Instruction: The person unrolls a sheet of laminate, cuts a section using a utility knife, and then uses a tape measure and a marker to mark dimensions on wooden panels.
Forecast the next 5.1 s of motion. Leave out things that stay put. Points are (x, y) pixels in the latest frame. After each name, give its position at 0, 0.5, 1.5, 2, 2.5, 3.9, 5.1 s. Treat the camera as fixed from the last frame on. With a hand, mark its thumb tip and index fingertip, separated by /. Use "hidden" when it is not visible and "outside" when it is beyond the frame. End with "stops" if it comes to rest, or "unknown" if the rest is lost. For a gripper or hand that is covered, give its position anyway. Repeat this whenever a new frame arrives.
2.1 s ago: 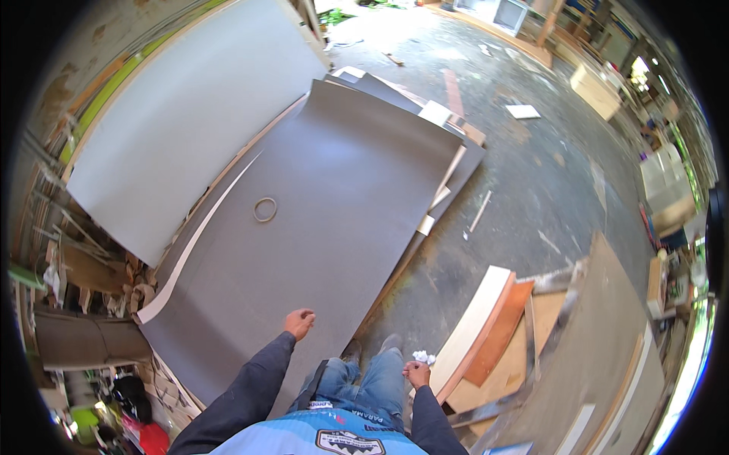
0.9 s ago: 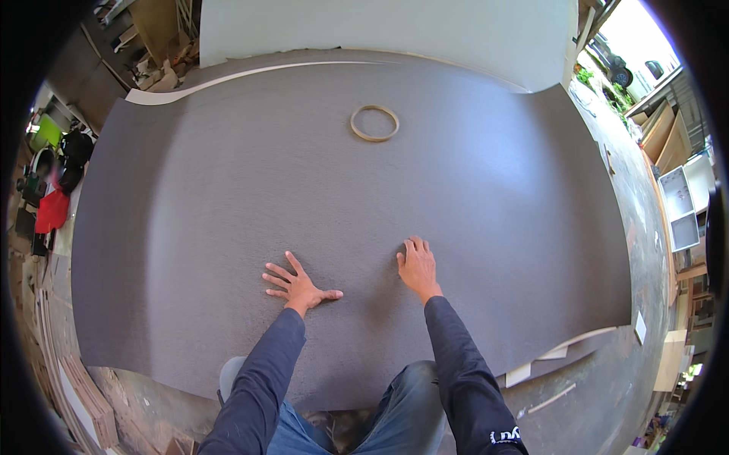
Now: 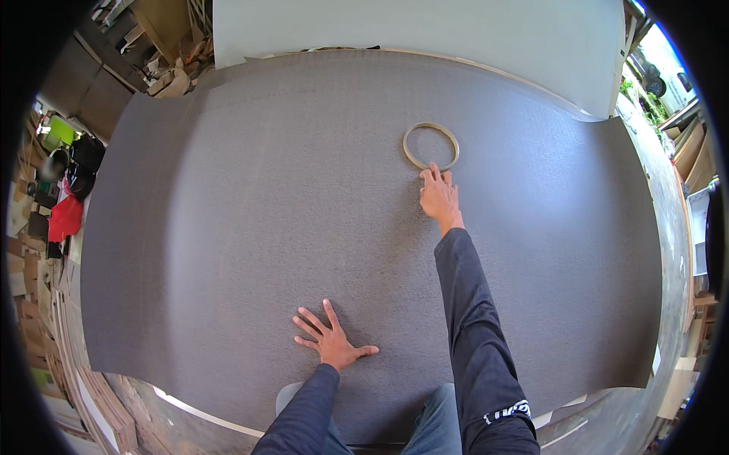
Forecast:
large gray laminate sheet: (359, 222) (359, 222) (359, 222) (427, 251) (408, 240) (386, 263) (322, 257)
thin roll of tan tape: (431, 147) (508, 301) outside stops
left hand: (379, 351)/(320, 305) (373, 341)/(316, 295) (351, 323)/(310, 279) (347, 351)/(328, 319) outside outside outside
right hand: (424, 190)/(425, 177) (495, 325)/(496, 322) (497, 425)/(500, 424) (476, 413)/(473, 419) (487, 427)/(489, 425) outside outside

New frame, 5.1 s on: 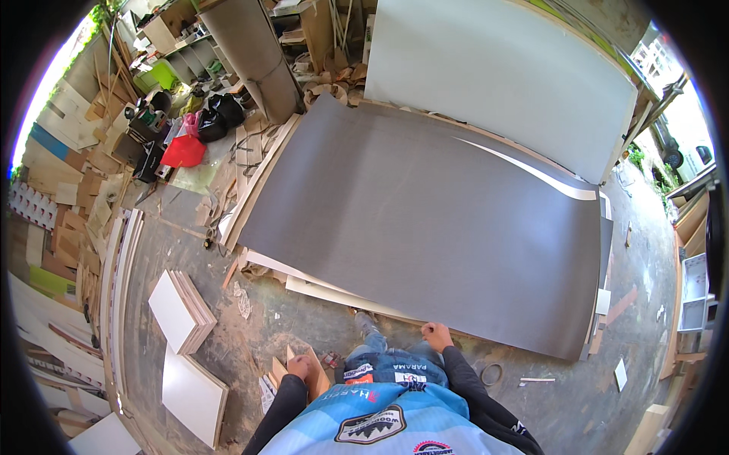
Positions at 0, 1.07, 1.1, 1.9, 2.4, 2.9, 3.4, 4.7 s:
left hand: (307, 357)/(310, 356) (305, 338)/(308, 339) (305, 337)/(308, 338) (320, 345)/(322, 344) (308, 350)/(311, 352) (236, 346)/(240, 346) (213, 339)/(217, 340) (149, 258)/(152, 261)
right hand: (426, 329)/(425, 331) (431, 335)/(427, 337) (431, 335)/(427, 338) (433, 321)/(433, 324) (419, 310)/(418, 313) (300, 263)/(302, 267) (269, 262)/(272, 265) (264, 228)/(269, 231)

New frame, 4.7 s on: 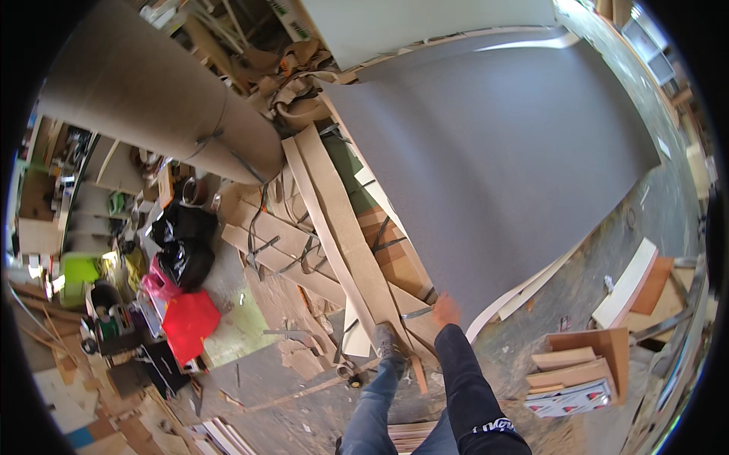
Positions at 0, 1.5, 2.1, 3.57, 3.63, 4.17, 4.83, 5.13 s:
large gray laminate sheet: (501, 165) (583, 173) (567, 179) (530, 237) (531, 238) (527, 232) (514, 220) (522, 217)
left hand: outside (468, 274)/(466, 256) (441, 355)/(431, 345) (412, 428)/(408, 416) (406, 425)/(402, 414) (341, 394)/(366, 393) (276, 337)/(302, 341) (258, 334)/(283, 328)
right hand: (436, 304)/(442, 300) (603, 397)/(600, 396) (631, 370)/(640, 361) (443, 408)/(457, 419) (441, 409)/(457, 419) (432, 417)/(452, 417) (483, 447)/(479, 438) (502, 434)/(495, 434)

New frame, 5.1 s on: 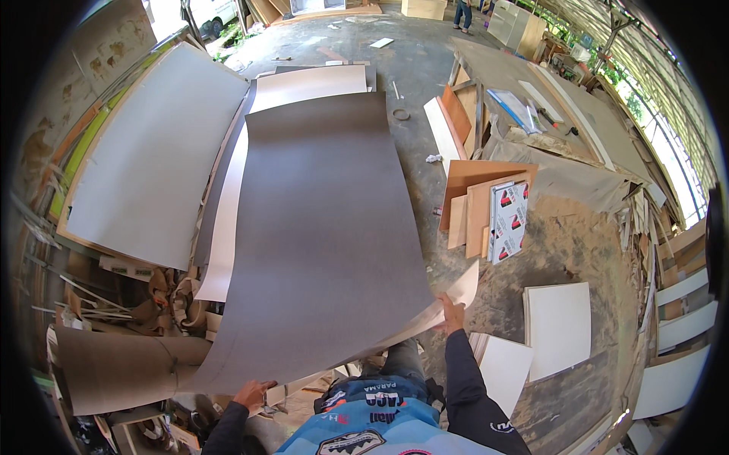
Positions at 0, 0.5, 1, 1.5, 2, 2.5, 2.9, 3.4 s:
large gray laminate sheet: (325, 222) (324, 216) (304, 198) (300, 203) (315, 230) (314, 203) (298, 176) (298, 176)
left hand: (271, 396)/(277, 383) (259, 395)/(266, 383) (241, 339)/(221, 328) (317, 361)/(318, 360) (337, 377)/(335, 380) (297, 311)/(296, 308) (323, 373)/(313, 367) (351, 311)/(343, 309)
right hand: (440, 296)/(452, 300) (445, 324)/(446, 325) (390, 314)/(389, 309) (400, 351)/(397, 347) (420, 360)/(414, 358) (375, 312)/(371, 314) (413, 359)/(410, 363) (466, 367)/(462, 370)

